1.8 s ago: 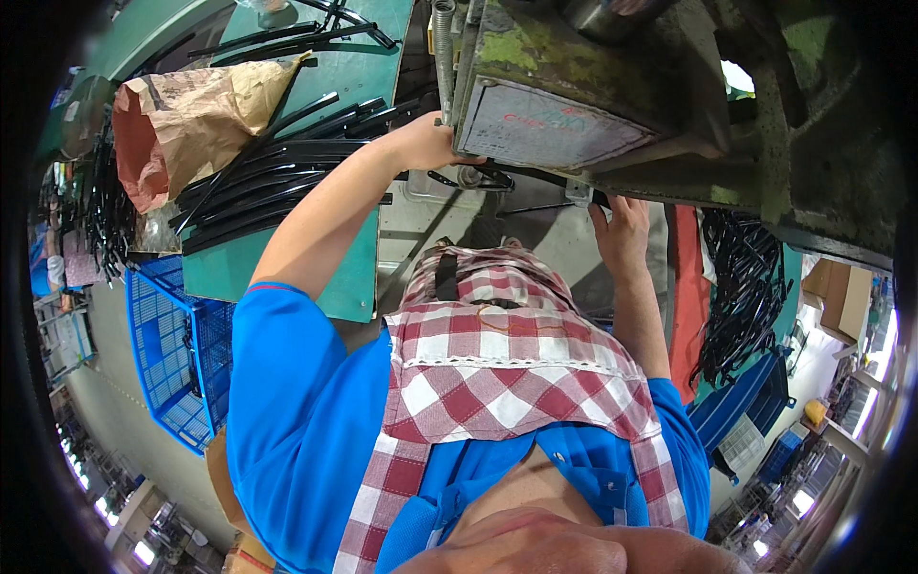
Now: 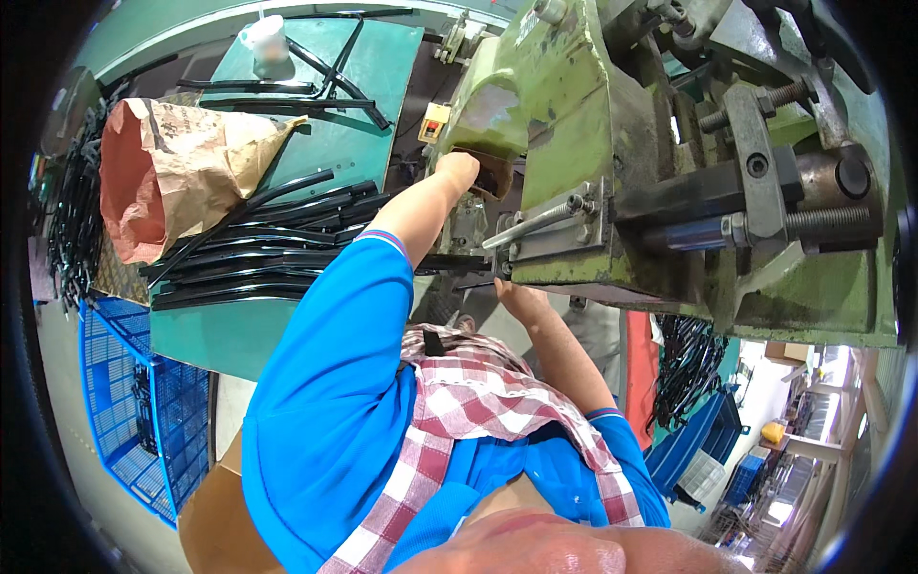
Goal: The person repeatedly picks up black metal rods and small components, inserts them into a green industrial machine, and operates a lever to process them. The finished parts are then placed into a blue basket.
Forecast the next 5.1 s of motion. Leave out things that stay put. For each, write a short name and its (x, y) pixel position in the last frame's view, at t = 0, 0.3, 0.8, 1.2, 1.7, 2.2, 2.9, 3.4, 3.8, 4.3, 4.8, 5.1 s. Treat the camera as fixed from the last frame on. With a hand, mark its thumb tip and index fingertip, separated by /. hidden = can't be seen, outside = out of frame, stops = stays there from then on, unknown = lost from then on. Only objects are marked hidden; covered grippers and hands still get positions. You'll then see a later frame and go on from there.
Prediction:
curved black metal rod: (480, 263) (484, 262) (479, 262) (488, 262) (493, 270) (492, 278) (499, 375) (482, 397) (491, 397) (497, 373) (484, 317) (458, 324)
left hand: (468, 172)/(466, 176) (468, 171)/(467, 174) (467, 170)/(469, 168) (480, 176)/(470, 182) (480, 247)/(460, 246) (478, 249)/(455, 236) (475, 385)/(465, 375) (461, 404)/(453, 391) (471, 407)/(463, 394) (477, 380)/(472, 363) (472, 334)/(450, 335) (445, 339)/(424, 349)
right hand: (494, 279)/(503, 271) (495, 278)/(504, 272) (499, 278)/(508, 268) (543, 265)/(549, 249) (533, 276)/(530, 259) (530, 281)/(527, 268) (527, 384)/(526, 376) (513, 407)/(513, 393) (525, 403)/(524, 391) (528, 384)/(532, 373) (579, 380)/(603, 373) (585, 384)/(604, 378)

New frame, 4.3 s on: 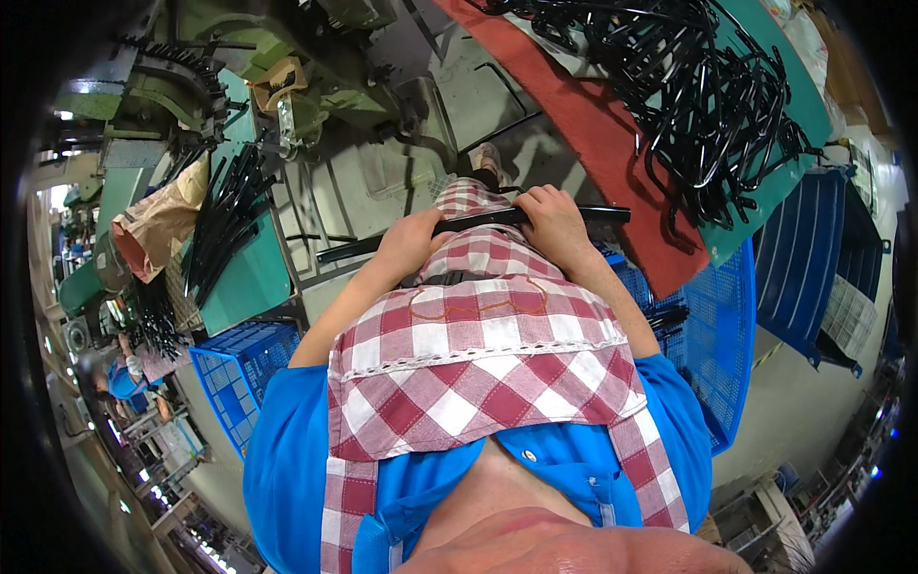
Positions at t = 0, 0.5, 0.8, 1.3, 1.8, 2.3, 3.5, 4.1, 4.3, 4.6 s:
curved black metal rod: (473, 221) (430, 165) (415, 186) (429, 218) (403, 203) (388, 199) (373, 176) (377, 114) (381, 114) (400, 106)
left hand: (450, 238)/(440, 222) (418, 190)/(403, 202) (402, 209)/(393, 228) (417, 228)/(417, 233) (395, 221)/(396, 227) (388, 169)/(391, 169) (395, 142)/(397, 153) (385, 114)/(377, 106) (383, 116)/(375, 108) (403, 114)/(387, 114)
right hand: (523, 222)/(520, 206) (596, 195)/(623, 175) (612, 200)/(633, 183) (521, 191)/(506, 162) (445, 164)/(422, 151) (420, 170)/(402, 157) (417, 131)/(391, 122) (418, 104)/(397, 87) (416, 106)/(405, 84) (433, 106)/(436, 78)

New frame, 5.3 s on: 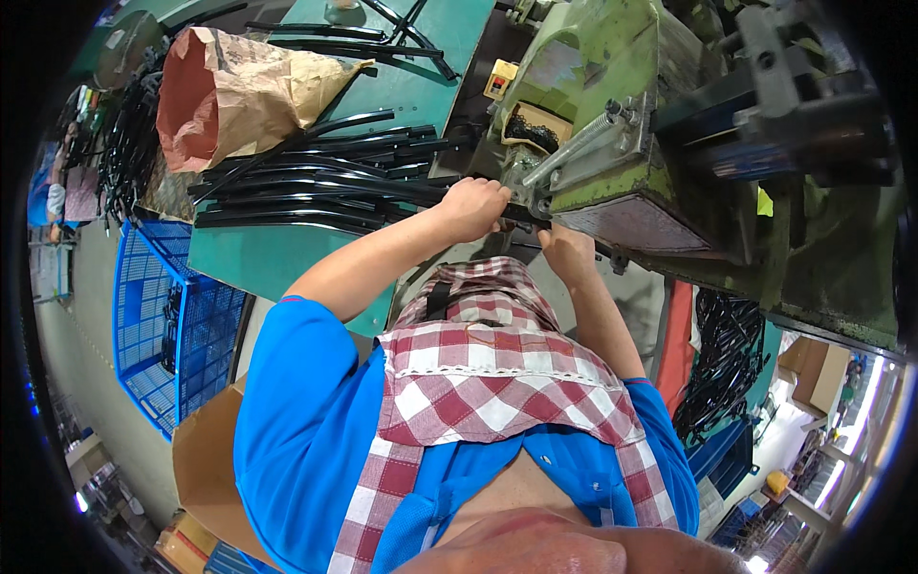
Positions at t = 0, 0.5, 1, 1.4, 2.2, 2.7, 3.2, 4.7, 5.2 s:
curved black metal rod: (514, 211) (507, 207) (502, 248) (491, 277) hidden hidden hidden hidden hidden
thin bent black bar with brackets: hidden hidden (589, 289) (609, 287) (528, 275) (496, 278) (470, 276) (455, 262) (480, 250)
left hand: (494, 227)/(495, 204) (509, 222)/(495, 205) (510, 252)/(501, 247) (510, 279)/(511, 272) (524, 131)/(524, 135) (522, 135)/(519, 136) (507, 187)/(507, 181) (470, 159)/(472, 154) (509, 159)/(505, 156)
right hand: (538, 233)/(550, 227) (609, 251)/(649, 238) (626, 326)/(615, 324) (662, 293)/(661, 288) (596, 330)/(603, 330) (548, 310)/(557, 304) (536, 295)/(546, 289) stops

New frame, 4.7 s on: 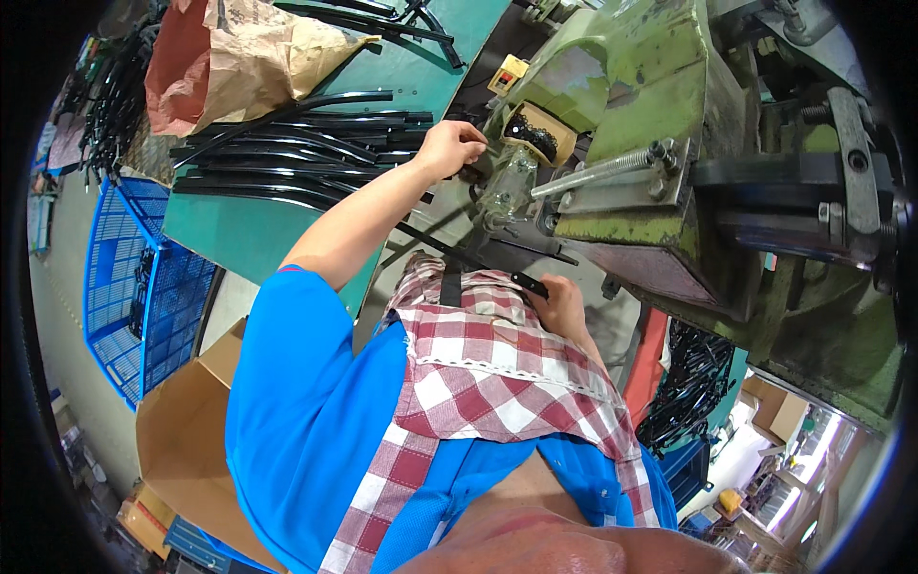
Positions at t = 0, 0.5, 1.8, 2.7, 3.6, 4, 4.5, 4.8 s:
curved black metal rod: hidden hidden (599, 309) (530, 271) (452, 238) (397, 215) hidden hidden
thin bent black bar with brackets: (452, 251) (483, 235) (531, 306) (460, 287) (433, 312) (418, 254) (429, 181) (427, 201)
small blue parts tray: hidden hidden (667, 158) (621, 113) (420, 208) (346, 78) (382, 28) (391, 32)
left hand: (482, 150)/(484, 145) (520, 156)/(516, 152) (581, 196)/(580, 193) (583, 139)/(580, 130) (416, 266)/(409, 254) (370, 133)/(360, 127) (410, 66)/(399, 62) (491, 98)/(485, 96)
right hand: (531, 293)/(544, 294) (534, 293)/(546, 293) (538, 305)/(538, 295) (475, 320)/(475, 316) (479, 308)/(484, 303) (482, 268)/(488, 265) (510, 274)/(521, 277) (508, 281)/(517, 278)

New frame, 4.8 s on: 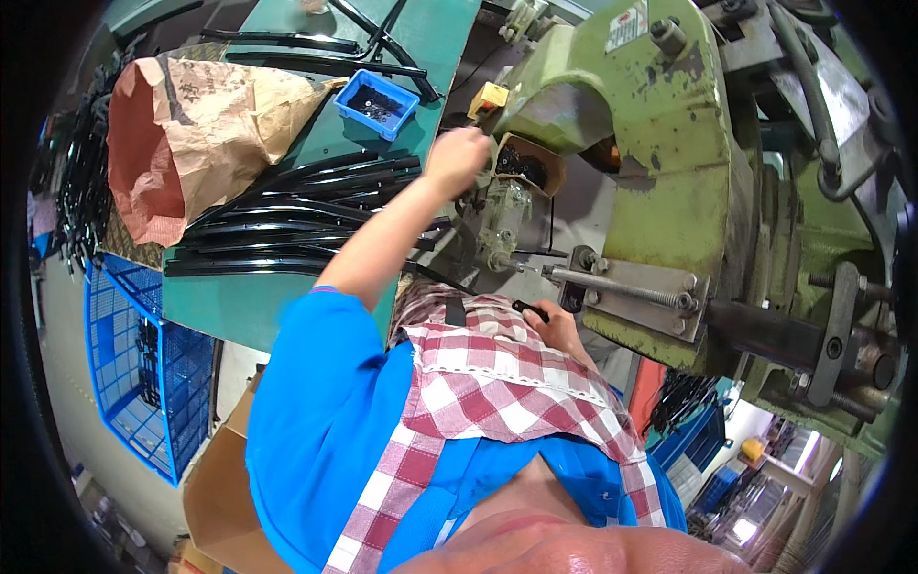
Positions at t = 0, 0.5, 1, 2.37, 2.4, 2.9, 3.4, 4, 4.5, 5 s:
curved black metal rod: hidden hidden hidden (447, 282) (447, 282) (494, 303) (494, 303) hidden hidden hidden
thin bent black bar with brackets: (459, 287) (487, 274) (484, 300) (483, 294) (483, 294) (518, 317) stops
curved black metal rod: (255, 268) (255, 268) (255, 268) (255, 268) (255, 268) (367, 281) (484, 285) (495, 257) (493, 239) (486, 245)
left hand: (486, 153)/(479, 151) (513, 166)/(510, 169) (528, 256)/(528, 250) (355, 265)/(354, 257) (336, 271)/(336, 263) (422, 281)/(426, 266) (469, 281)/(456, 265) (487, 253)/(483, 242) (508, 241)/(504, 231) (488, 240)/(474, 233)
right hand: (526, 317)/(531, 309) (526, 330)/(531, 326) (529, 316)/(534, 309) (526, 259)/(527, 254) (528, 258)/(529, 253) (548, 266)/(551, 253) (562, 281)/(565, 270) (613, 253)/(611, 240) (617, 248)/(616, 238) (594, 241)/(600, 231)

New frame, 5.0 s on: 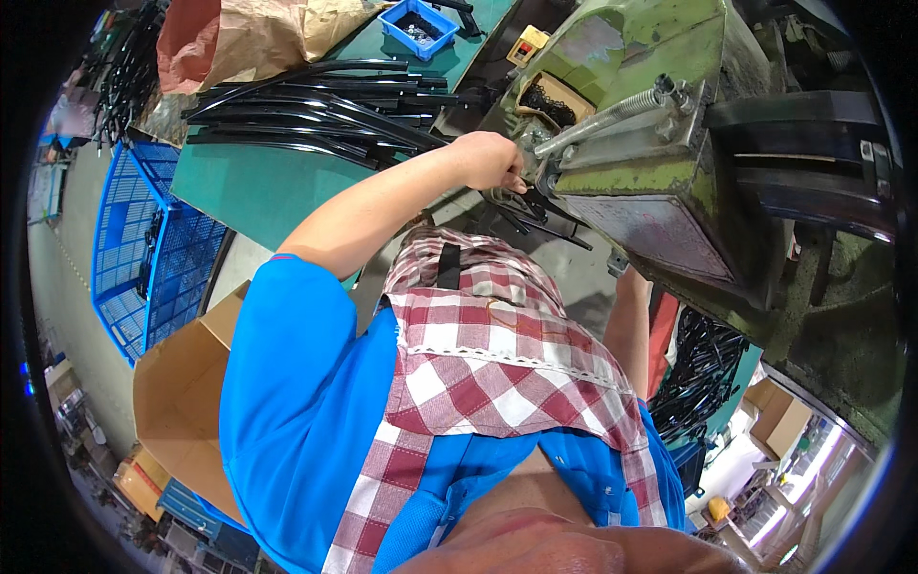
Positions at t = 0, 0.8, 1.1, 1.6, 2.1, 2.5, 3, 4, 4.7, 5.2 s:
curved black metal rod: (509, 179) (528, 192) (539, 208) (563, 215) (559, 222) (551, 215) (546, 235) (550, 209) (543, 205) (558, 207)
left hand: (515, 187)/(502, 177) (529, 146)/(524, 138) (567, 125)/(566, 126) (573, 126)/(570, 129) (571, 126)/(565, 128) (569, 118)/(570, 115) (560, 211)/(555, 204) (536, 198)/(534, 192) (535, 209)/(530, 198) (557, 219)/(543, 203)
right hand: (630, 229)/(638, 222) (543, 215)/(551, 191) (542, 229)/(557, 205) (557, 238)/(563, 226) (564, 239)/(571, 227) (565, 237)/(577, 214) (574, 254)/(590, 231) (552, 209)/(562, 198) (549, 222)/(558, 214) (558, 232)/(573, 206)

